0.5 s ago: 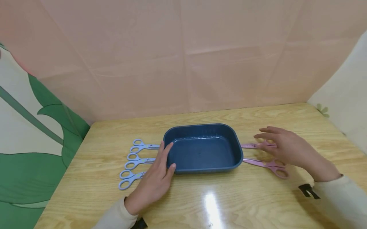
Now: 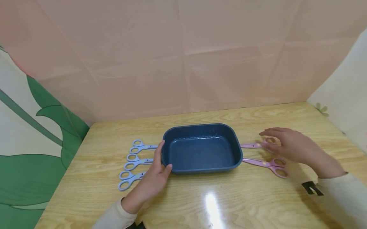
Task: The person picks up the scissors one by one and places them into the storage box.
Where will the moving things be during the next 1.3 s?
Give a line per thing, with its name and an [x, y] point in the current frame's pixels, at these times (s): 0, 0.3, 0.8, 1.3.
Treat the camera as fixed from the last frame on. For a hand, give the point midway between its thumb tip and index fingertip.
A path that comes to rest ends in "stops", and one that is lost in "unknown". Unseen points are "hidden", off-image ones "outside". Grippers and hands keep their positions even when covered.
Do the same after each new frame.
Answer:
right hand: [268, 140] [271, 140] [277, 142] [276, 146]

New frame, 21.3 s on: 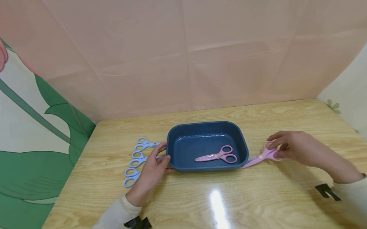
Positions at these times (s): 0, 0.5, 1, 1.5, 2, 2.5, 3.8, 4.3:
pink scissors: [263, 156] [264, 150] [264, 150] [265, 150] [264, 149] [267, 147] [269, 139] [267, 136]
right hand: [278, 154] [280, 150] [279, 152] [280, 152] [280, 152] [283, 149] [286, 141] [284, 137]

